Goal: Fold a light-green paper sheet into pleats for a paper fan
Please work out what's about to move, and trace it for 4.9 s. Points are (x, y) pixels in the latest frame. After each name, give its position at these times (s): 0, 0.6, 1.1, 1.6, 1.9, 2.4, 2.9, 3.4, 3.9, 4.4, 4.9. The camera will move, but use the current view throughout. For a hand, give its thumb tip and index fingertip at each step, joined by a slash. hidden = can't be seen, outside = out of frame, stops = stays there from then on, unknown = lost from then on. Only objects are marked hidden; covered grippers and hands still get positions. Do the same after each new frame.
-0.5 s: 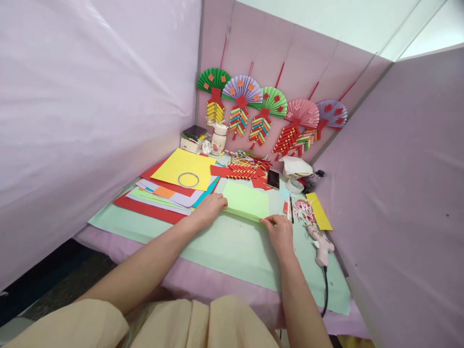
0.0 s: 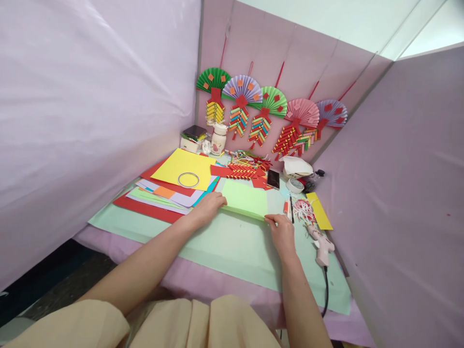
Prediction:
left hand: (221, 203)/(224, 207) (220, 200)/(224, 204) (235, 212)/(236, 214) (242, 220)/(239, 222) (240, 220)/(239, 222) (240, 217)/(237, 221) (236, 213)/(234, 216) (232, 208)/(231, 212) (223, 201)/(228, 204) (222, 198)/(223, 202) (220, 197)/(222, 201)
right hand: (268, 217)/(266, 220) (270, 216)/(270, 220) (259, 220)/(262, 212) (249, 220)/(246, 224) (249, 220)/(246, 221) (251, 220)/(247, 221) (253, 219)/(252, 222) (256, 217)/(257, 221) (265, 215)/(262, 218) (269, 214)/(266, 217) (270, 214)/(269, 220)

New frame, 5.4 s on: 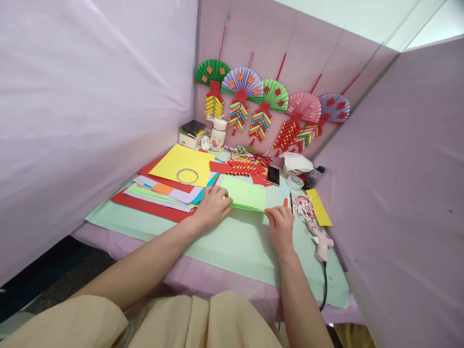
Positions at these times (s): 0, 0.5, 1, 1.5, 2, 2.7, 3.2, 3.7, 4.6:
light-green paper sheet: (244, 194) (253, 187) (248, 190) (243, 197) (244, 198) stops
left hand: (231, 207)/(231, 204) (230, 196)/(231, 197) (243, 209)/(238, 207) (236, 216)/(239, 213) (238, 218)/(235, 221) (228, 209)/(225, 213) (227, 207)/(224, 212) (226, 209)/(223, 211) (226, 209)/(221, 212)
right hand: (269, 211)/(265, 212) (274, 212)/(283, 206) (244, 221)/(245, 217) (254, 219)/(251, 221) (246, 221)/(245, 224) (257, 218)/(255, 224) (259, 219)/(258, 225) stops

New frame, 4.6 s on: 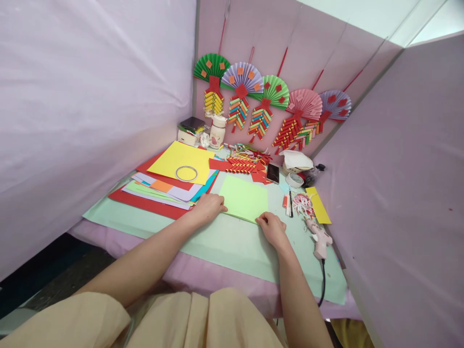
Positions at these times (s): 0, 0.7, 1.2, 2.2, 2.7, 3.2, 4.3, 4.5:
left hand: (226, 207)/(220, 210) (225, 207)/(219, 209) (236, 214)/(231, 215) (241, 215)/(238, 218) (236, 210)/(234, 213) (234, 206)/(229, 208) (229, 201)/(231, 205) (228, 201)/(230, 204)
right hand: (260, 218)/(259, 223) (261, 218)/(263, 224) (256, 217)/(260, 219) (247, 215)/(247, 221) (252, 213)/(248, 216) (253, 212)/(255, 218) (258, 211)/(256, 216) (260, 211)/(256, 214)

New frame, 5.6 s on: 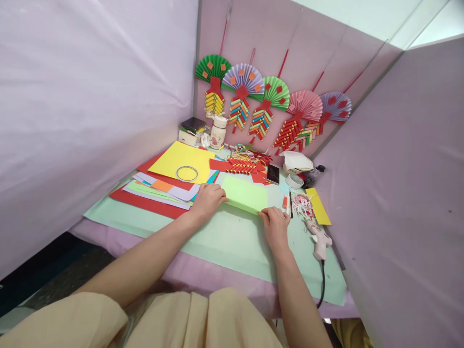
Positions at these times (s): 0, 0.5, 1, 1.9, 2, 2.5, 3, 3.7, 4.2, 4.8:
left hand: (228, 195)/(223, 200) (220, 194)/(224, 198) (219, 191)/(219, 195) (227, 204)/(226, 207) (228, 206)/(228, 209) (236, 216)/(233, 219) (235, 215)/(230, 218) (228, 208)/(221, 212) (228, 208)/(218, 211) (227, 208)/(216, 209)
right hand: (263, 211)/(261, 216) (267, 211)/(264, 214) (269, 209)/(266, 214) (258, 216)/(260, 215) (255, 217)/(257, 217) (253, 219)/(253, 223) (255, 217)/(253, 223) (258, 218)/(259, 225) (260, 219)/(262, 226) (260, 219)/(265, 228)

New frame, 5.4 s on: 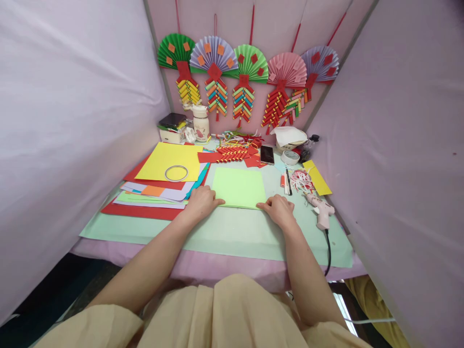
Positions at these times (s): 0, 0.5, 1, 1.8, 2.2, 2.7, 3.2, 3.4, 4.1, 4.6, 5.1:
left hand: (224, 200)/(212, 203) (224, 200)/(213, 204) (223, 200)/(212, 203) (223, 201)/(212, 203) (222, 201)/(211, 201) (222, 200)/(219, 200) (223, 206)/(225, 207) (221, 208)/(224, 208) (241, 221)/(240, 203) stops
right hand: (259, 203)/(266, 211) (259, 203)/(263, 207) (259, 202)/(263, 209) (258, 203)/(266, 210) (258, 204)/(265, 209) (260, 202)/(266, 201) (257, 207)/(254, 210) (258, 209)/(255, 211) (248, 215)/(243, 204) stops

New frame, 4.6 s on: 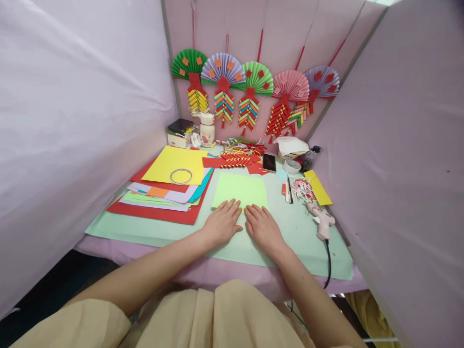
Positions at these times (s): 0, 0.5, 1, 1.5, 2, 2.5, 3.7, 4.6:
left hand: (242, 226)/(243, 210) (242, 228)/(242, 209) (245, 236)/(241, 210) (243, 236)/(238, 208) (244, 235)/(235, 208) stops
right hand: (248, 222)/(243, 210) (249, 223)/(245, 209) (246, 227)/(245, 209) (248, 225)/(247, 209) (248, 225)/(247, 209) (250, 223)/(250, 210) (252, 227)/(257, 210) (252, 227)/(257, 210)

